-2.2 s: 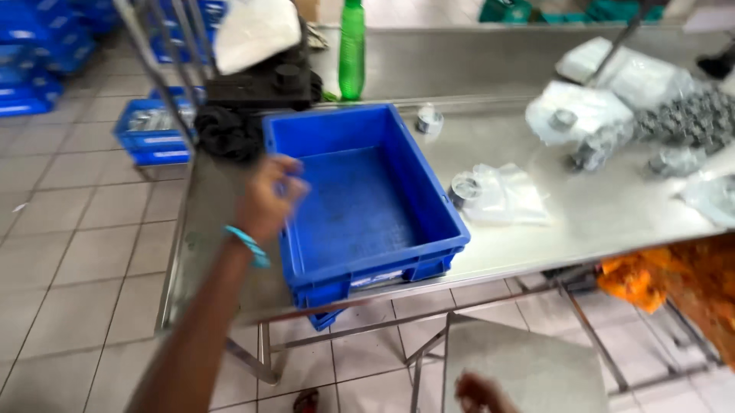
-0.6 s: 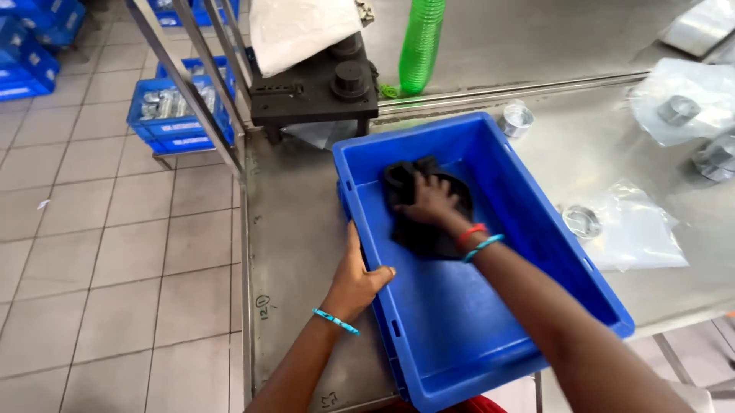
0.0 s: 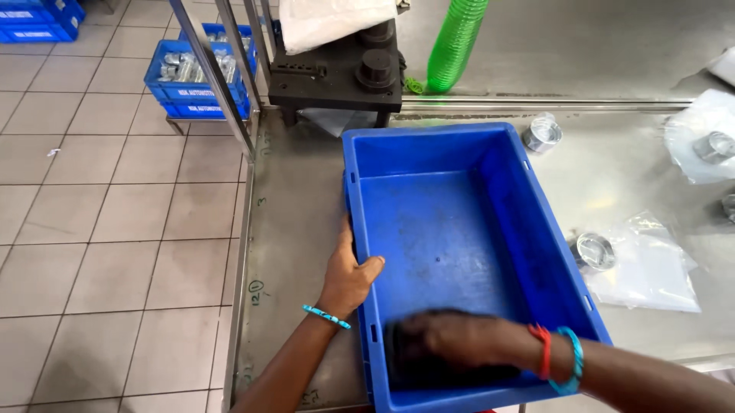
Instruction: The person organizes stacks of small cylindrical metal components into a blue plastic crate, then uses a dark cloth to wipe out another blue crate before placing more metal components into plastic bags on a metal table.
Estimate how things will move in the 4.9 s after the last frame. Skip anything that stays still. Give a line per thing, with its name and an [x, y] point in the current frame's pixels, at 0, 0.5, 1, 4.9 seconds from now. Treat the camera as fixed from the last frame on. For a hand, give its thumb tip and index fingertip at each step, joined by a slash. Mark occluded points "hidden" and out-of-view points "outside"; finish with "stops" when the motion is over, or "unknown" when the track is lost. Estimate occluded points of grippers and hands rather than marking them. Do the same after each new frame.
black cloth: [442, 350] [482, 272] [406, 352] hidden
empty blue plastic crate: [459, 264] [448, 262] [458, 257] [321, 143]
left hand: [379, 257]/[351, 209] [372, 260]/[337, 216] [366, 245]/[339, 215] unknown
right hand: [436, 347]/[392, 348] [476, 275]/[452, 253] [410, 328]/[387, 321] unknown

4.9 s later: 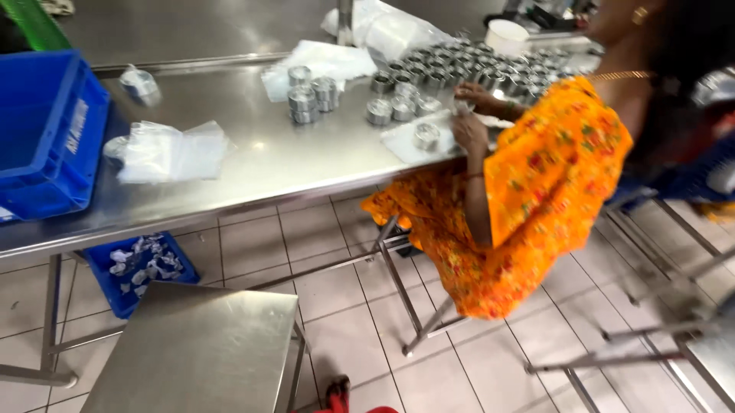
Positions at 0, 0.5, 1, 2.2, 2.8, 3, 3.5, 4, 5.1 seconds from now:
loose stack of clear plastic bags: [318, 69] [318, 69] [318, 69] [310, 71] [312, 81] [312, 78] [300, 43] [294, 50] [290, 52]
metal ring: [300, 77] [300, 77] [300, 77] [293, 80] [294, 79] [271, 92] [266, 98] [277, 97] [293, 55]

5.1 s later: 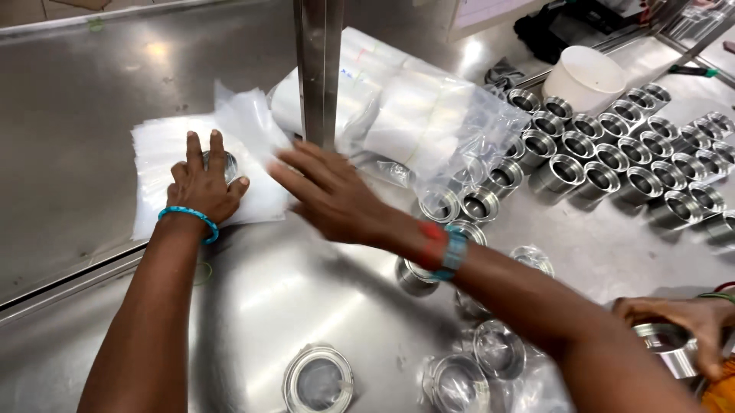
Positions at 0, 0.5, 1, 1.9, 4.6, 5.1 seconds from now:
loose stack of clear plastic bags: [209, 163] [181, 163] stops
metal ring: [218, 168] [138, 182] stops
batch of bare metal rings: [446, 224] [446, 224] [473, 218] [335, 239] hidden hidden
batch of bare metal cylinders: [517, 155] [530, 143] [522, 154] [464, 208] hidden outside
batch of bare metal cylinders: [597, 161] [597, 161] [597, 161] [597, 161] [604, 138] [544, 163]
left hand: [246, 182]/[214, 135] [422, 247]/[425, 227] [502, 233]/[498, 182] [367, 251]/[386, 220] unknown
right hand: [297, 206]/[281, 166] [514, 138]/[524, 120] [477, 149]/[506, 125] [416, 189]/[440, 164] [577, 123]/[590, 117] [511, 148]/[522, 135]

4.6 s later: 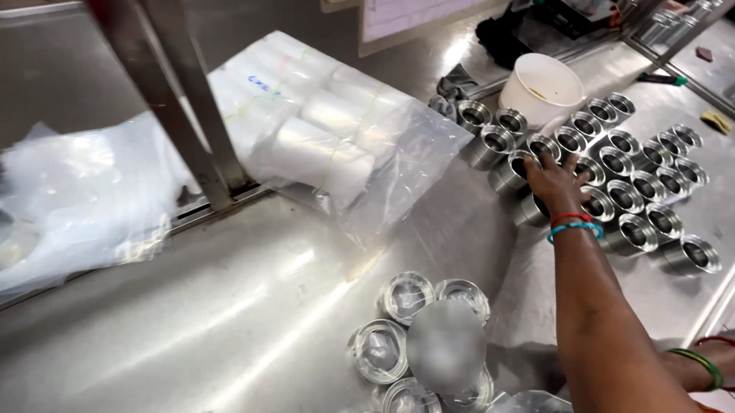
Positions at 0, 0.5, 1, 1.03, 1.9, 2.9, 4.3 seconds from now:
batch of bare metal cylinders: [549, 174] [486, 201] [432, 208] [432, 206] [284, 301] outside [58, 387]
batch of plastic-wrapped metal rings: [419, 344] [419, 344] [419, 344] [419, 344] [419, 344] [419, 344] [381, 335]
right hand: [526, 156]/[542, 149] [460, 182]/[473, 167] [409, 209]/[420, 199] [409, 212]/[419, 200] [300, 302]/[268, 283] [141, 352]/[96, 310] [395, 287]/[386, 257]

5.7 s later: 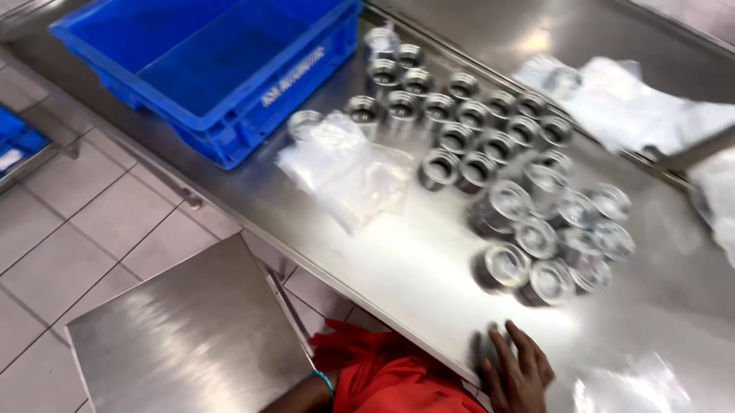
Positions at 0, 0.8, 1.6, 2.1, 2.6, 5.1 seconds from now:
stacked pair of wrapped metal rings: [502, 206] [502, 206] [502, 206] [502, 206] [502, 206] [506, 244]
left hand: [356, 406]/[355, 401] [281, 408]/[305, 375] unknown
right hand: [486, 362]/[494, 330] [500, 410]/[513, 378] [511, 395]/[534, 366] [404, 377]/[450, 343] [390, 372]/[427, 342] [473, 263]/[512, 213]

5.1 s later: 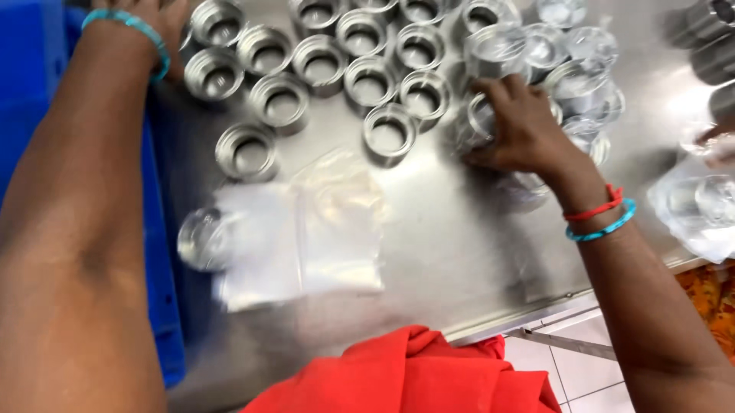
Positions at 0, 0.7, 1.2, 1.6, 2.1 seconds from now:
plastic-wrapped metal ring: hidden [444, 204] [441, 206] [431, 200] [418, 205]
stacked pair of wrapped metal rings: [488, 120] [515, 221] [496, 226] [494, 222] [477, 217]
plastic-wrapped metal ring: [525, 186] [525, 186] [525, 186] [554, 200] [529, 214]
right hand: [472, 162]/[476, 86] [510, 252]/[538, 190] [496, 246]/[515, 181] [537, 230]/[534, 186] [519, 250]/[524, 176]

